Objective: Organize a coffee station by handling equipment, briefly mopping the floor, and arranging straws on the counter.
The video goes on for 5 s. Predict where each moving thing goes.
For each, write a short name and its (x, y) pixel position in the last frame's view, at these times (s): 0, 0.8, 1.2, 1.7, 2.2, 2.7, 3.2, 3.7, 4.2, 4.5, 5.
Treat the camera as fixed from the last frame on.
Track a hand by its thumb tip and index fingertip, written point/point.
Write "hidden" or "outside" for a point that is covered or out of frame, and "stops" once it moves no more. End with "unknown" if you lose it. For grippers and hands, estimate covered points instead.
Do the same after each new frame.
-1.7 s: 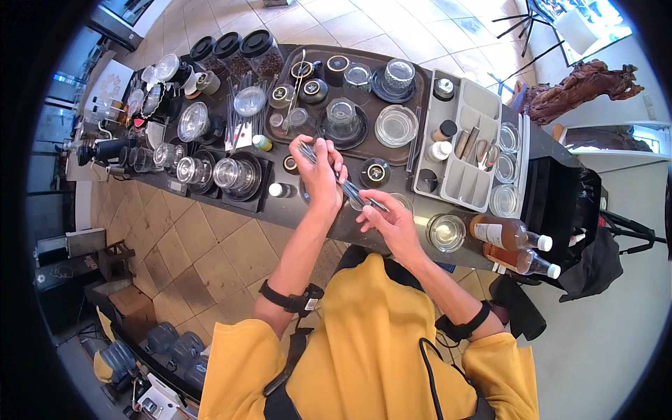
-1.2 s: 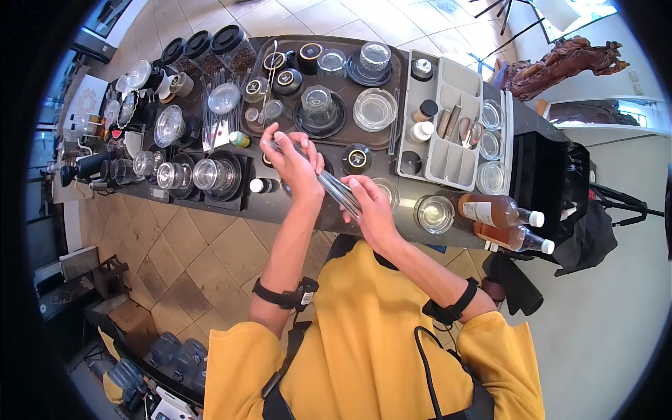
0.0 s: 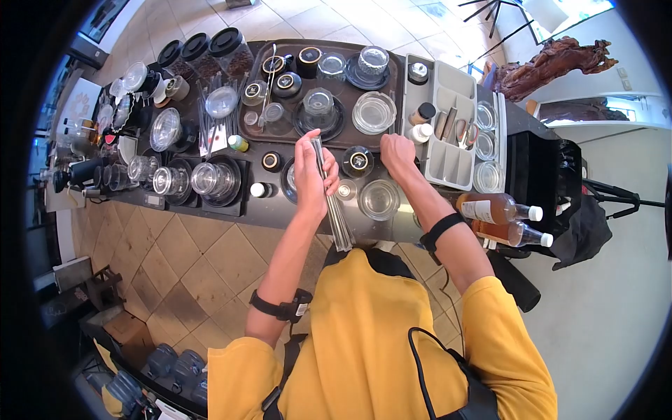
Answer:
bundle of wrapped straws: (331, 196) (358, 159) (370, 159) (432, 165) (492, 186) (614, 202) (577, 169) hidden hidden hidden hidden
left hand: (307, 141)/(319, 132) (316, 114)/(335, 118) (330, 104)/(335, 96) (398, 101)/(403, 96) (467, 120)/(472, 117) (513, 177)/(512, 160) (488, 207)/(488, 197) (473, 223)/(469, 211) (480, 280)/(473, 284) (455, 302)/(462, 303) (442, 321)/(445, 328)
right hand: (388, 146)/(387, 149) (397, 196)/(401, 200) (407, 184)/(395, 190) (438, 198)/(439, 172) (495, 218)/(502, 203) (619, 224)/(619, 214) (582, 170)/(581, 168) (569, 154)/(571, 147) (614, 252)/(615, 243) (558, 327)/(560, 320) (414, 371)/(412, 368)

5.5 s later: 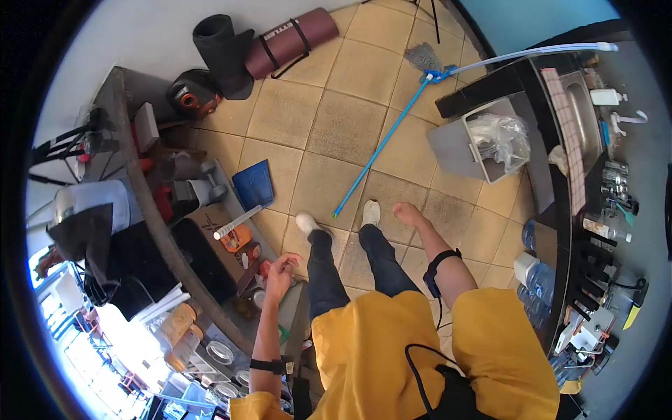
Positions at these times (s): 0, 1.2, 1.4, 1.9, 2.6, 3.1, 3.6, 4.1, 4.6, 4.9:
blue string mop with green tip: (384, 142) (391, 143) (389, 145) (386, 145) (425, 103) (457, 52) outside outside outside outside
white-handled mop with flat blue head: (520, 55) (520, 55) (520, 55) (520, 55) (520, 55) (520, 55) (520, 55) (520, 55) (520, 55) (579, 45)
left hand: (289, 267)/(298, 260) (269, 247)/(271, 249) (268, 253)/(271, 253) (274, 251)/(276, 252) (382, 178)/(394, 157) (455, 45)/(456, 33) outside outside unknown
right hand: (395, 214)/(392, 213) (355, 187)/(357, 179) (353, 186)/(356, 181) (355, 185)/(355, 177) (396, 125)/(393, 119) (440, 62)/(442, 47) outside outside (599, 33)/(610, 34) (598, 46)/(609, 59)

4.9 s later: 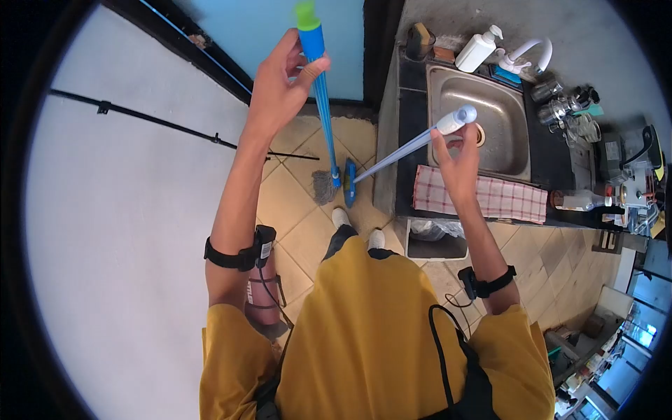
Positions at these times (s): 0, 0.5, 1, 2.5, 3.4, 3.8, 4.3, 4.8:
blue string mop with green tip: (322, 100) (339, 52) (367, 56) (381, 48) (434, 68) (434, 68) hidden hidden
left hand: (328, 61)/(317, 48) (355, 12)/outside (384, 20)/(376, 10) (400, 27)/(403, 14) (363, 177)/(354, 176) (434, 293)/(426, 283) (460, 319)/(455, 316) (486, 310)/(482, 309)
right hand: (432, 134)/(459, 113) (432, 137)/(442, 130) (429, 152)/(437, 144) (425, 153)/(436, 140) (440, 279)/(437, 283) (411, 351)/(406, 352) (369, 380)/(366, 377) (412, 402)/(408, 398)

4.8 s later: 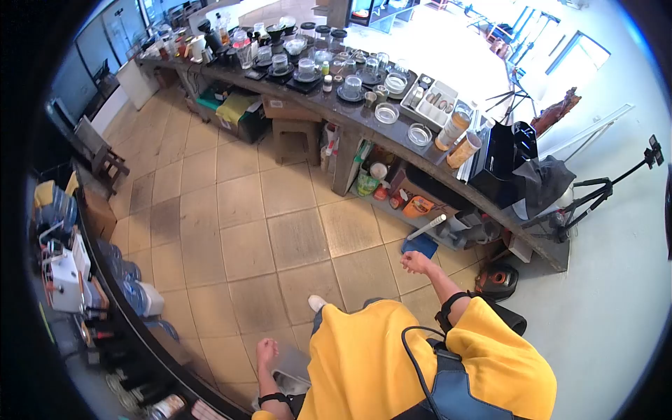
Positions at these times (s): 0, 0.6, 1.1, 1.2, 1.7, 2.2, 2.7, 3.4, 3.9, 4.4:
clear plastic dome lid: hidden (323, 55) (323, 55) (323, 55) (323, 55) (323, 55) (326, 60) (327, 62) (326, 46) (284, 38)
left hand: (271, 338)/(276, 342) (249, 210)/(251, 215) (236, 150)/(238, 155) (236, 137)/(237, 142) (250, 75)/(251, 80) (257, 64)/(257, 68) (256, 57)/(257, 61) (253, 54)/(255, 58) (257, 36)/(260, 38) (269, 25)/(283, 30)
right hand: (402, 260)/(403, 263) (379, 230)/(378, 234) (345, 136)/(344, 141) (338, 120)/(337, 125) (314, 52)/(316, 59) (316, 50)/(325, 45) (312, 56)/(326, 49) (313, 57)/(328, 50) (313, 43)/(327, 33) (271, 29)/(278, 17)

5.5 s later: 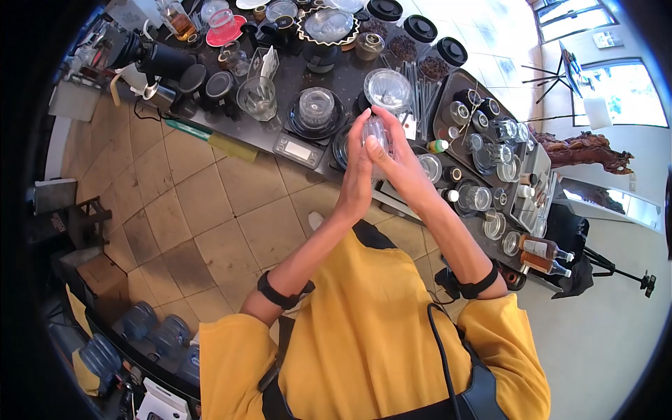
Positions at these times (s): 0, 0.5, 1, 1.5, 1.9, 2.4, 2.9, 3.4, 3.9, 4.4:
clear plastic dome lid: (376, 140) (385, 146) (376, 166) (418, 179) (428, 188) (405, 186) (353, 174) (329, 175) (319, 176) (321, 172)
left hand: (360, 147)/(365, 115) (393, 163)/(379, 118) (372, 168)/(370, 142) (386, 159)/(407, 155) (395, 163)/(416, 164) (377, 164)/(398, 156) (326, 161)/(353, 147) (300, 161)/(327, 141) (294, 165)/(319, 144) (295, 160)/(320, 140)
right hand: (365, 144)/(376, 111) (402, 129)/(379, 122) (378, 154)/(378, 138) (400, 206)/(415, 148) (407, 215)/(431, 161) (383, 216)/(404, 160) (339, 207)/(350, 147) (386, 105)/(389, 69) (376, 103)/(386, 67) (384, 90)/(390, 64)

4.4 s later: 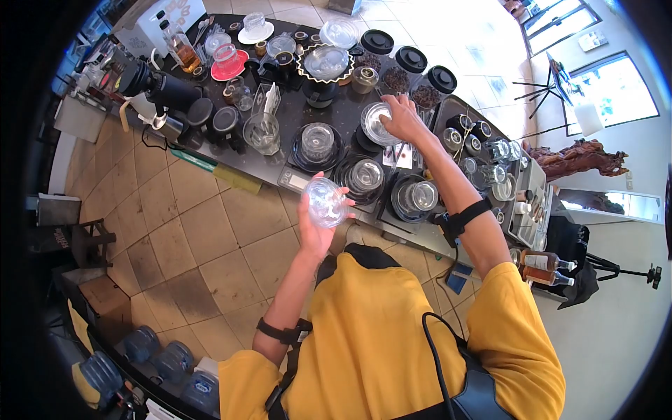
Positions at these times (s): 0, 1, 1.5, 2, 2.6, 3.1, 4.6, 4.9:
clear plastic dome lid: (324, 203) (322, 193) (326, 190) (328, 187) (337, 188) (348, 194) (469, 281) (503, 331)
clear plastic lid with wide rim: (381, 123) (382, 123) (383, 121) (388, 115) (345, 176) (351, 186) (459, 272) (494, 322)
left hand: (300, 193)/(323, 173) (299, 182)/(321, 165) (304, 178)/(325, 163) (304, 175)/(329, 160) (305, 174)/(344, 160) (320, 176)/(352, 162) (475, 290)/(475, 269) (506, 328)/(507, 311)
right hand: (379, 123)/(384, 97) (399, 107)/(395, 105) (395, 109)/(394, 107) (403, 103)/(400, 100) (355, 160)/(349, 151) (343, 199)/(333, 163) (477, 291)/(490, 269) (498, 340)/(519, 322)

